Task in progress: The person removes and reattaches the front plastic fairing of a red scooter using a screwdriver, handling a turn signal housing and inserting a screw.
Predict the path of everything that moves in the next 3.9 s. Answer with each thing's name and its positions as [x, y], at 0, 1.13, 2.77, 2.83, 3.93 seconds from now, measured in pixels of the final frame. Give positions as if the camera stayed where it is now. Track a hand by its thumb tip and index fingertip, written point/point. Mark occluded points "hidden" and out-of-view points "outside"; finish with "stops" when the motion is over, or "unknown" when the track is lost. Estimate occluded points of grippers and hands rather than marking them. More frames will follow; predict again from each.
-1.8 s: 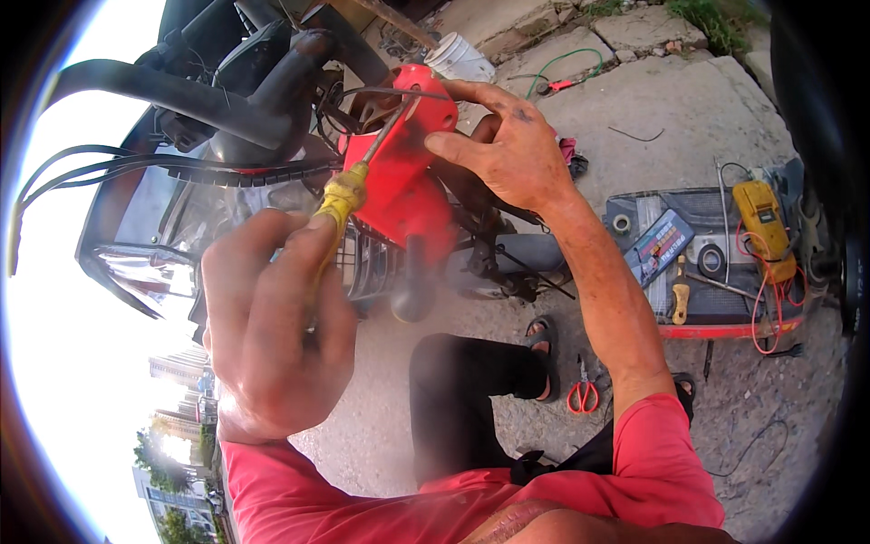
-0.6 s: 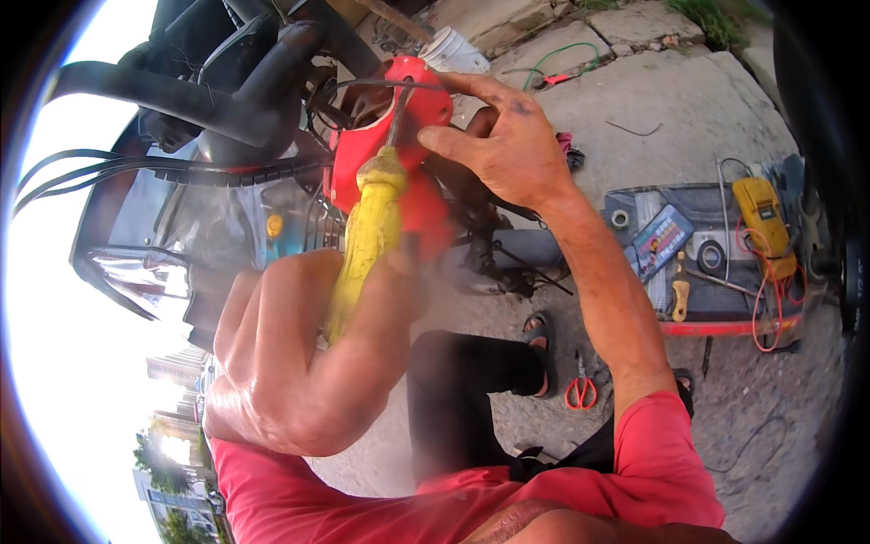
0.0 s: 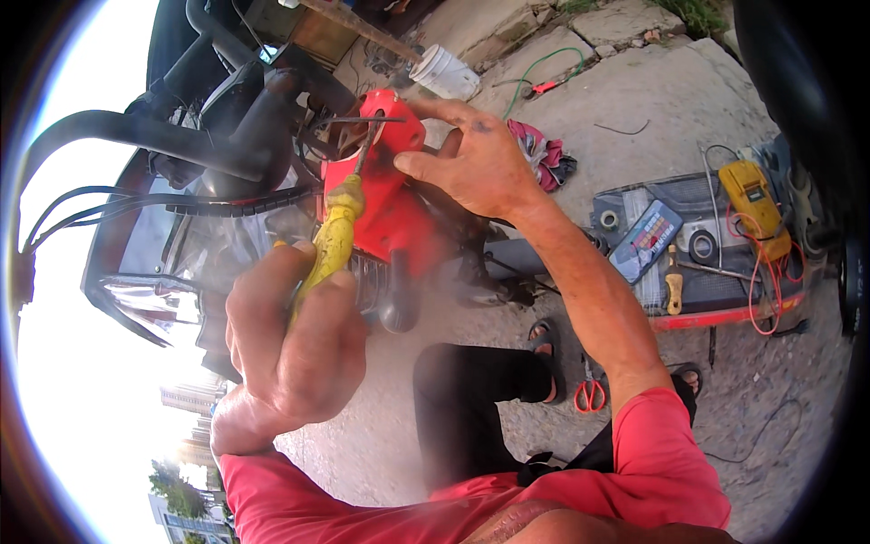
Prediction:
left hand: [337, 285]/[339, 268] [341, 279]/[356, 260] [367, 333]/[287, 231] [351, 325]/[295, 235] [325, 308]/[290, 234]

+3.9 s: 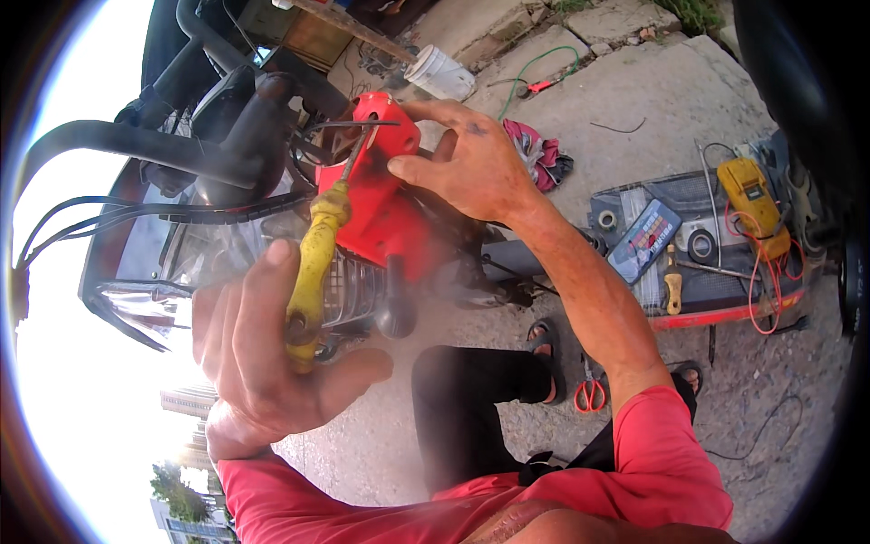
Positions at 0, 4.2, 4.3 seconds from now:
yellow-handled screwdriver: [326, 220] [277, 220] [284, 218]
left hand: [319, 319]/[282, 246] [244, 298]/[209, 254] [251, 295]/[218, 254]
right hand: [398, 167]/[409, 109] [382, 172]/[388, 122] [385, 170]/[389, 124]

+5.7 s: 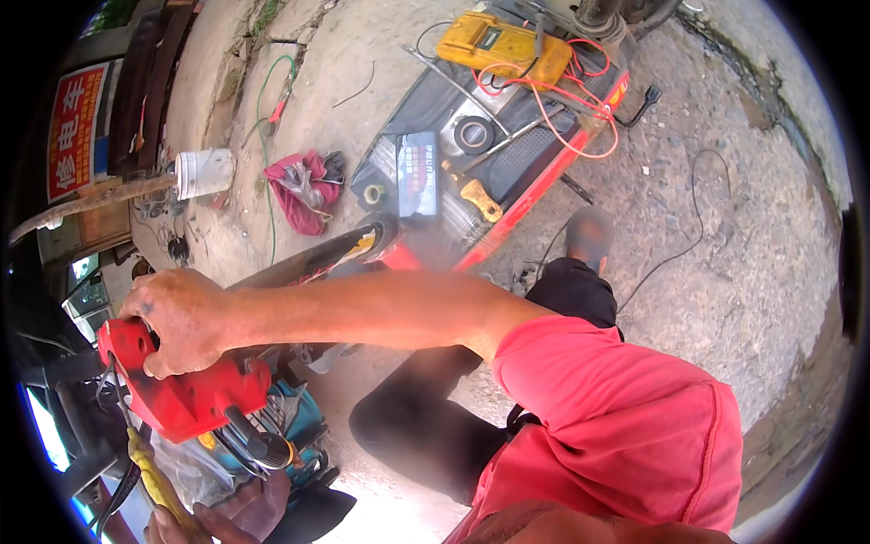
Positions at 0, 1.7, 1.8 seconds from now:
yellow-handled screwdriver: [141, 456] [278, 514] [307, 512]
left hand: [173, 492]/[139, 489] outside outside

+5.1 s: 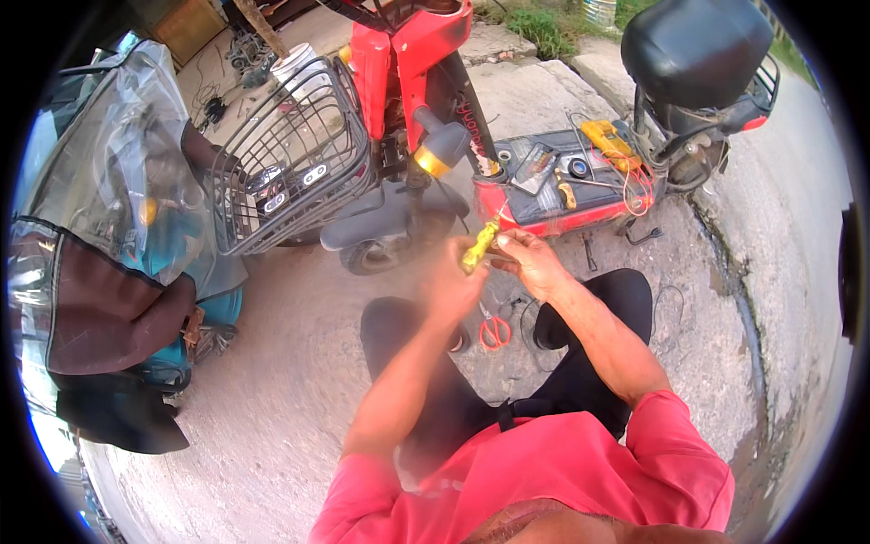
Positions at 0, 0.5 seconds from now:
yellow-handled screwdriver: [484, 241] [513, 233]
left hand: [483, 263]/[469, 244] [499, 255]/[491, 251]

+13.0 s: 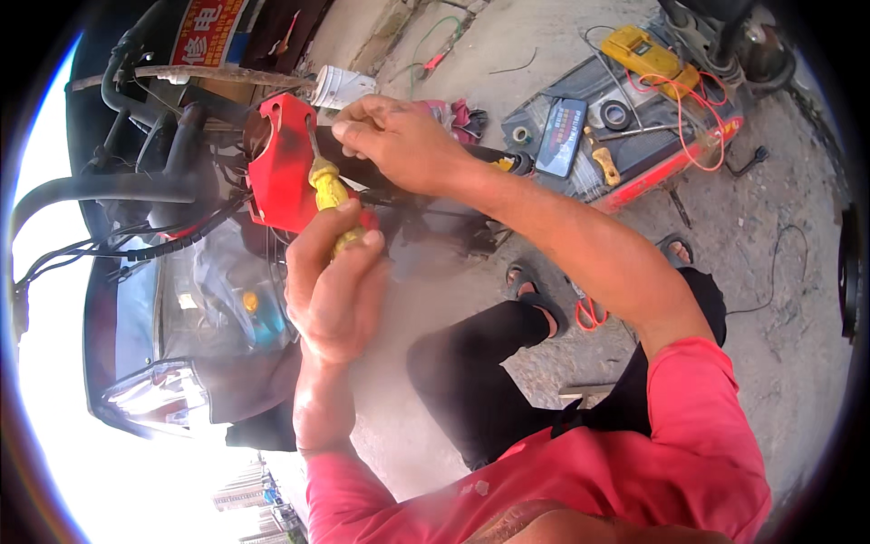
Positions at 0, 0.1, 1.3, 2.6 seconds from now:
yellow-handled screwdriver: [328, 188] [327, 185] [323, 154] [299, 162]
left hand: [367, 250]/[367, 230] [364, 253]/[364, 232] [362, 238]/[305, 178] [333, 257]/[275, 197]
right hand: [339, 134]/[345, 134] [340, 136]/[349, 118] [291, 164]/[290, 126] [286, 144]/[271, 138]

